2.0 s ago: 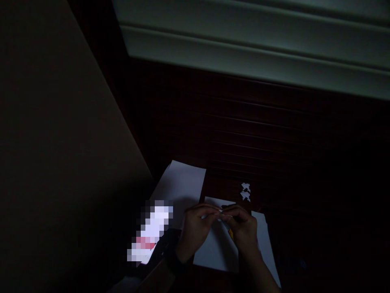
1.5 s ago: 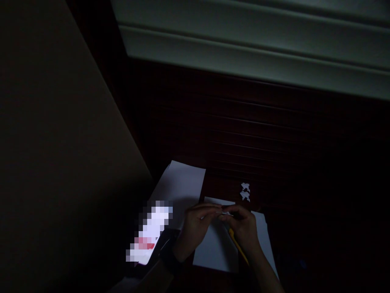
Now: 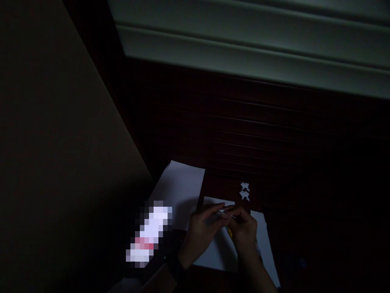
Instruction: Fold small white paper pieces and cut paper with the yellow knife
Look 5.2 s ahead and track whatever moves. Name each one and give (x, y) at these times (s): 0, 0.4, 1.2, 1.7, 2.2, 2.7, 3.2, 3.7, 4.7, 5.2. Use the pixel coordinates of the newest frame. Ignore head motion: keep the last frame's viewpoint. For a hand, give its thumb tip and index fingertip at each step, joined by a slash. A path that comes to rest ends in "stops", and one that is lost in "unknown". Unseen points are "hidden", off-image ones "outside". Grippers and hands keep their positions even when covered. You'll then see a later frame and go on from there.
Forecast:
small folded white paper piece: (222, 212) (224, 215) (227, 214) (226, 213) (227, 215) (228, 215) (225, 215) (229, 217) (227, 215) (221, 217)
left hand: (228, 221)/(226, 205) (228, 220)/(229, 211) (223, 215)/(228, 211) (220, 211)/(226, 208) (227, 218)/(230, 211) (225, 217)/(228, 213) (219, 212)/(222, 214) (222, 219)/(229, 220) (222, 213)/(225, 217) (218, 212)/(220, 216)
right hand: (224, 215)/(227, 217) (225, 217)/(229, 220) (226, 216)/(230, 209) (223, 214)/(226, 208) (225, 217)/(231, 212) (225, 217)/(232, 212) (223, 215)/(225, 206) (225, 221)/(225, 206) (223, 218)/(226, 212) (221, 220)/(223, 217)

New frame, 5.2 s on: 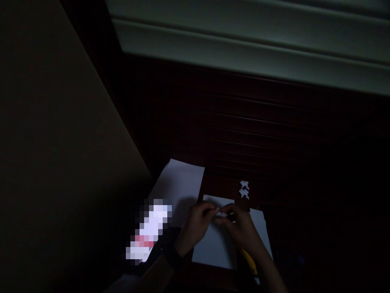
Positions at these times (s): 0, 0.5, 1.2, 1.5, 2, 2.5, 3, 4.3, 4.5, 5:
small folded white paper piece: (221, 214) (218, 217) (220, 221) (220, 221) (220, 222) (218, 224) (219, 223) (224, 212) (223, 213) (220, 217)
left hand: (218, 209)/(220, 214) (217, 208)/(218, 214) (220, 213)/(218, 223) (219, 212)/(218, 222) (218, 213)/(219, 219) (219, 216)/(217, 223) (219, 216)/(216, 224) (226, 219)/(229, 212) (225, 221)/(225, 205) (224, 225)/(225, 203)
right hand: (220, 218)/(222, 214) (222, 213)/(225, 224) (223, 211)/(220, 221) (221, 210)/(217, 217) (222, 211)/(223, 225) (220, 218)/(225, 230) (221, 218)/(225, 232) (226, 215)/(224, 221) (225, 216)/(219, 209) (222, 218)/(215, 210)

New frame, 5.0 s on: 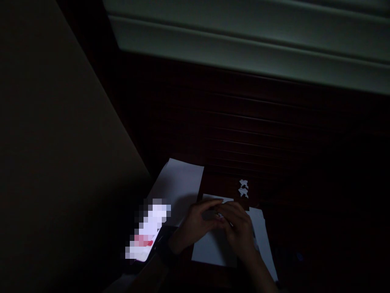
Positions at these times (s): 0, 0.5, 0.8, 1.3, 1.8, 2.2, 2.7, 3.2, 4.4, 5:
small folded white paper piece: (219, 216) (220, 217) (221, 217) (223, 212) (223, 213) (222, 212) (218, 213) (210, 217) (208, 235) (206, 236)
left hand: (223, 224)/(224, 202) (226, 226)/(227, 205) (227, 224)/(228, 206) (224, 214)/(227, 206) (221, 213)/(220, 221) (219, 210)/(219, 217) (216, 208)/(218, 215) (201, 205)/(204, 210) (208, 285)/(215, 266) (199, 285)/(211, 264)
right hand: (221, 217)/(214, 209) (219, 217)/(217, 211) (220, 215)/(218, 212) (222, 211)/(220, 206) (225, 209)/(229, 215) (223, 209)/(224, 212) (221, 212)/(223, 213) (220, 230)/(211, 220) (214, 279)/(208, 258) (225, 278)/(216, 256)

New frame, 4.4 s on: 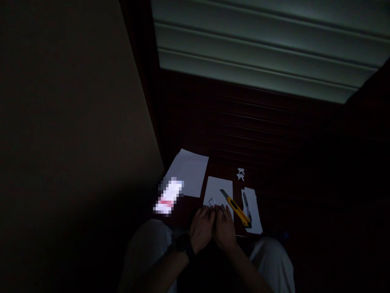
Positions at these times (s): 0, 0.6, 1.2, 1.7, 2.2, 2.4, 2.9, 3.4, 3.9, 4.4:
pen with dark grip: (247, 205) (247, 205) (246, 203) (246, 201) (234, 189) (229, 190) (223, 193) (221, 192) stops
left hand: (212, 221)/(218, 212) (207, 219)/(215, 208) (219, 228)/(221, 212) (220, 229)/(222, 214) (221, 235)/(222, 217) (221, 239)/(222, 220) (220, 229)/(221, 213) (222, 229)/(223, 213) (223, 231)/(221, 212) (223, 232)/(220, 212)
right hand: (217, 219)/(213, 207) (224, 219)/(218, 206) (245, 198)/(246, 196) (247, 204)/(245, 199) (231, 193)/(231, 185) (220, 193)/(219, 194) (217, 193)/(215, 194) (215, 192)/(215, 195) (211, 195)/(211, 197) (212, 195)/(211, 197)

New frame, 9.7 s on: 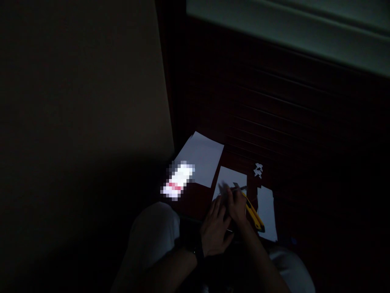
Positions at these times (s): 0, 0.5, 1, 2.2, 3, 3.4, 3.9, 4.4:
pen with dark grip: (235, 190) (235, 190) (236, 190) (270, 195) (266, 203) stops
left hand: (236, 236)/(234, 213) (236, 236)/(235, 213) (236, 236)/(235, 213) (236, 237)/(236, 212) (226, 226)/(227, 207) (226, 226)/(225, 210) (226, 232)/(226, 216) (222, 224)/(223, 213)
right hand: (229, 190)/(228, 190) (230, 190)/(228, 189) (230, 190)/(228, 191) (275, 202)/(265, 194) (245, 213)/(241, 205) (239, 218)/(235, 216) (235, 219)/(231, 215) (229, 211)/(231, 219)

